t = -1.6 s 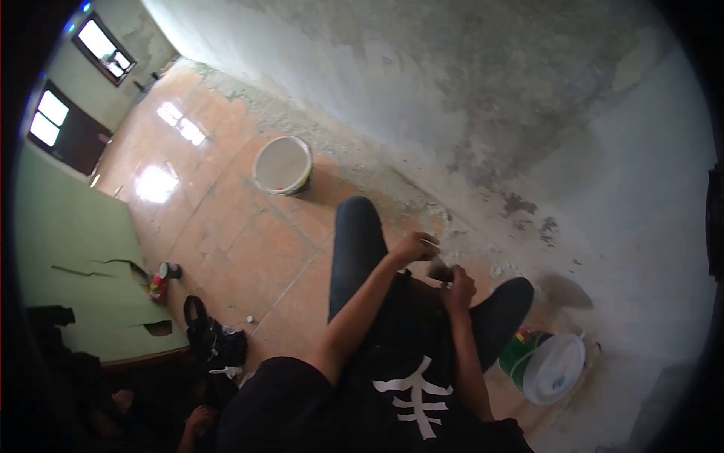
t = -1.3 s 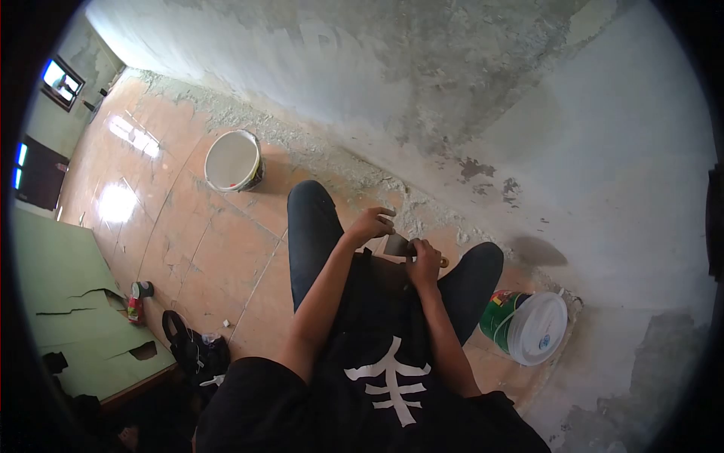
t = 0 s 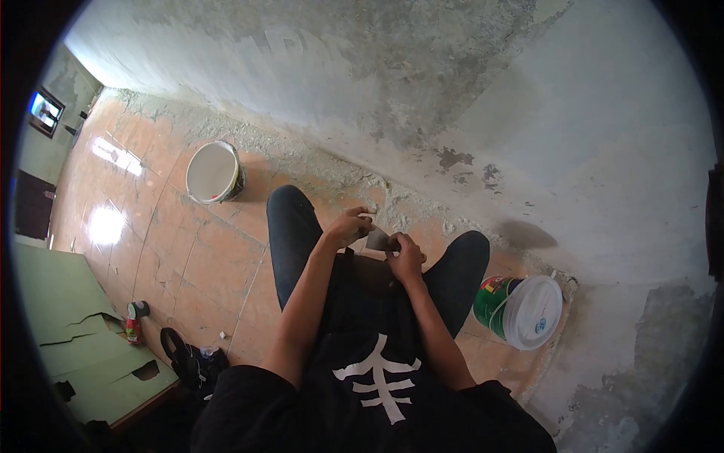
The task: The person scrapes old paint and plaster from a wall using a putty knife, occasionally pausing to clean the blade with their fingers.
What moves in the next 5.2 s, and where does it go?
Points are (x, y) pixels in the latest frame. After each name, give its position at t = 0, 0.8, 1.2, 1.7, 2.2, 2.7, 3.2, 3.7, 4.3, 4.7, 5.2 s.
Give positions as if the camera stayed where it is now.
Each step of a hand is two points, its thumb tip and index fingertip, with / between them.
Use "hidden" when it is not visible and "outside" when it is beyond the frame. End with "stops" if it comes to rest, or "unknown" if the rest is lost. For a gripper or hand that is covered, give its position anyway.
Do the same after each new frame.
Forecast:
putty knife with yellow handle: (384, 242) (406, 228) (396, 230) (395, 231) (391, 231) (396, 229) (385, 237) (381, 240) (380, 240) (379, 239) (388, 235)
left hand: (371, 226)/(374, 212) (387, 225)/(389, 214) (386, 216)/(387, 218) (384, 217)/(384, 219) (380, 213)/(381, 216) (380, 217)/(382, 215) (369, 219)/(366, 210) stops
right hand: (388, 250)/(391, 242) (401, 231)/(403, 230) (400, 234)/(396, 234) (401, 233)/(394, 230) (392, 237)/(389, 231) (397, 239)/(396, 233) (395, 249)/(382, 229) (391, 250)/(376, 231) (390, 249)/(378, 231) (390, 248)/(377, 231) (396, 249)/(390, 231)

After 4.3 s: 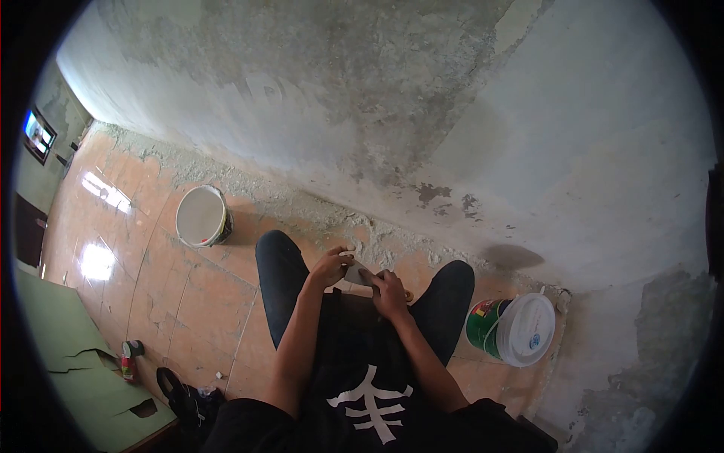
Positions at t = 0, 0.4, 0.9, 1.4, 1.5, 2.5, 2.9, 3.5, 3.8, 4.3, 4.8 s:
putty knife with yellow handle: (365, 277) (365, 277) (373, 272) (379, 270) (380, 271) (371, 273) (371, 272) (373, 268) (373, 265) (374, 268) (376, 271)
left hand: (351, 261)/(353, 249) (350, 261)/(352, 247) (352, 259)/(353, 247) (368, 259)/(369, 256) (365, 257)/(368, 255) (365, 256)/(364, 254) (361, 251)/(362, 253) (359, 252)/(358, 251) (357, 255)/(356, 251) (357, 266)/(356, 256) (358, 271)/(359, 261)
right hand: (375, 285)/(362, 270) (375, 285)/(362, 269) (381, 285)/(374, 269) (381, 274)/(379, 271) (382, 273)/(380, 271) (375, 275)/(372, 274) (375, 275)/(374, 272) (380, 280)/(373, 266) (383, 282)/(371, 264) (386, 281)/(376, 266) (390, 281)/(379, 268)

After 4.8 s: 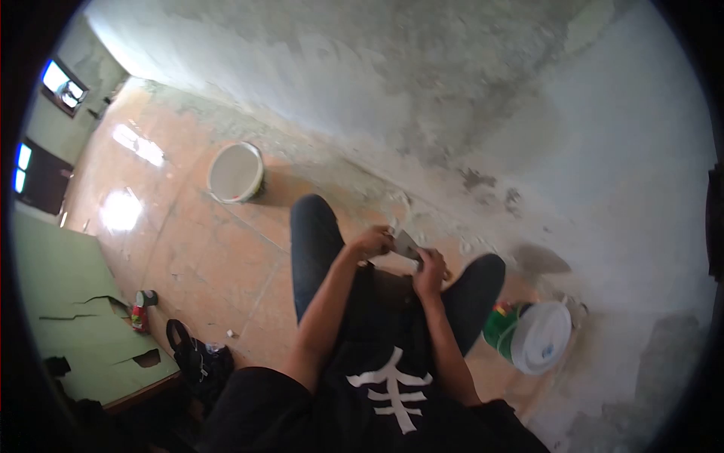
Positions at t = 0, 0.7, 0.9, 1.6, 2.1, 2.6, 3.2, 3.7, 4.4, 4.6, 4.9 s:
putty knife with yellow handle: (412, 250) (420, 243) (414, 245) (406, 235) (409, 236) (406, 236) (492, 216) (644, 92) (630, 62) stops
left hand: (394, 247)/(396, 238) (404, 231)/(402, 232) (405, 235)/(403, 238) (400, 230)/(397, 232) (404, 228)/(402, 233) (393, 225)/(393, 228) (327, 78)/(340, 79) unknown
right hand: (424, 263)/(416, 247) (423, 251)/(422, 247) (418, 252)/(415, 249) (409, 256)/(408, 250) (410, 253)/(410, 257) (416, 252)/(415, 249) (496, 240)/(493, 239) (658, 119)/(660, 122) (643, 82)/(649, 92) (650, 83)/(655, 94) (648, 85)/(655, 96)

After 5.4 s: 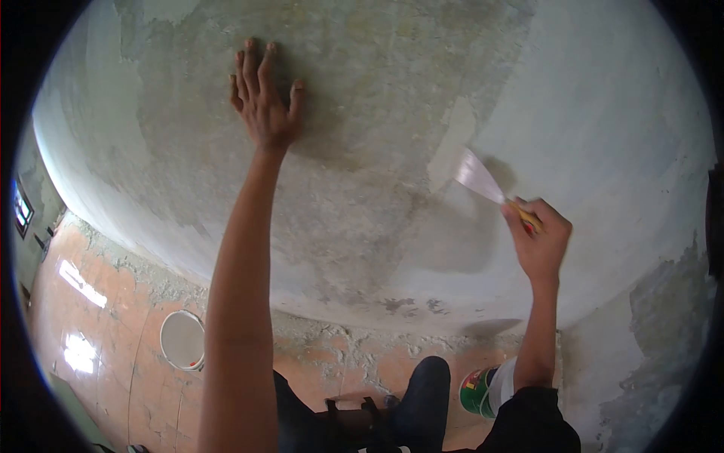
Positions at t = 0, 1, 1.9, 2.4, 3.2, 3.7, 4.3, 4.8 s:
putty knife with yellow handle: (492, 190) (492, 200) (478, 198) (483, 213) (490, 211) (480, 207) (475, 213) (385, 360)
right hand: (505, 207)/(517, 209) (504, 218)/(516, 226) (496, 220)/(507, 225) (497, 230)/(506, 237) (499, 229)/(509, 235) (491, 227)/(499, 231) (493, 237)/(493, 233) (402, 366)/(400, 373)

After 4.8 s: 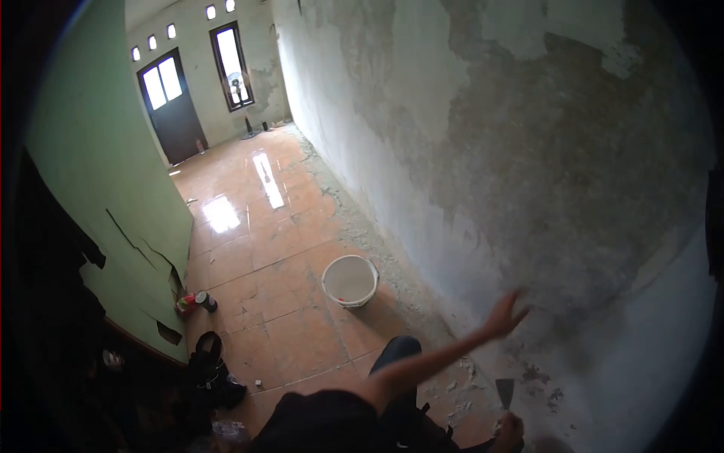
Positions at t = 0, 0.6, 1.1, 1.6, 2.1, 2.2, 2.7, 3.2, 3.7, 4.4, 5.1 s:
putty knife with yellow handle: (506, 401) (469, 396) (458, 398) (472, 397) (462, 402) (460, 401) (557, 393) (623, 329) (625, 333) (629, 327) (627, 326)
left hand: (527, 308)/(521, 288) (456, 368)/(445, 355) (451, 383)/(450, 381) (456, 382)/(455, 385) (458, 381)/(453, 384) (458, 381)/(453, 384) (472, 338)/(466, 346) (594, 170)/(574, 133) unknown
right hand: (512, 413)/(503, 419) (468, 409)/(463, 406) (462, 420)/(463, 418) (492, 412)/(490, 412) (459, 414)/(464, 411) (455, 414)/(462, 410) (548, 409)/(554, 407) (611, 350)/(622, 342) (613, 352)/(623, 345) (620, 345)/(627, 340) (618, 340)/(625, 337)

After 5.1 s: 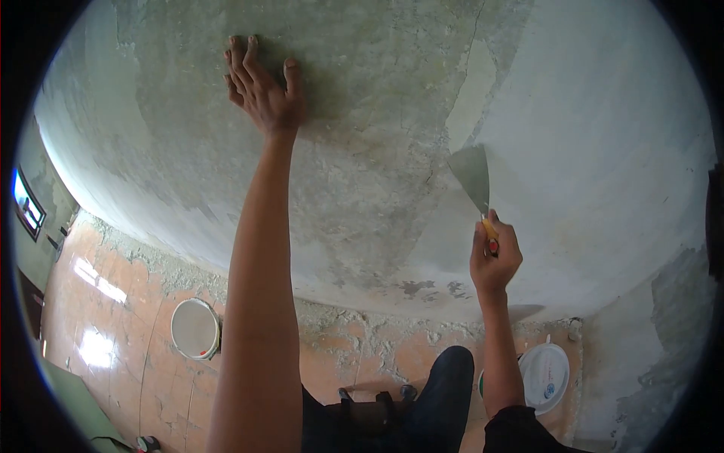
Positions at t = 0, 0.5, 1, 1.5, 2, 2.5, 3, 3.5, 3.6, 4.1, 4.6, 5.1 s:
putty knife with yellow handle: (481, 199) (471, 192) (457, 275) (363, 369) (350, 371) (342, 347) (340, 351) (335, 349) (336, 348) (332, 349) (338, 351) (352, 344)
left hand: (294, 54)/(250, 33) (301, 59)/(257, 37) (300, 61)/(254, 38) (321, 288)/(297, 272) (353, 368)/(355, 375) (343, 346)/(339, 344) (336, 349)/(337, 353) (331, 347)/(333, 351) (331, 347)/(333, 351) (329, 348)/(329, 350) (336, 352)/(335, 354) (351, 345)/(350, 345)
right hand: (480, 221)/(488, 212) (470, 221)/(479, 209) (465, 299)/(466, 294) (374, 372)/(371, 376) (359, 390)/(355, 378) (374, 396)/(370, 389) (350, 398)/(358, 392) (359, 425)/(359, 405) (358, 421)/(358, 401) (360, 385)/(363, 372) (393, 428)/(373, 388) (387, 367)/(391, 350)

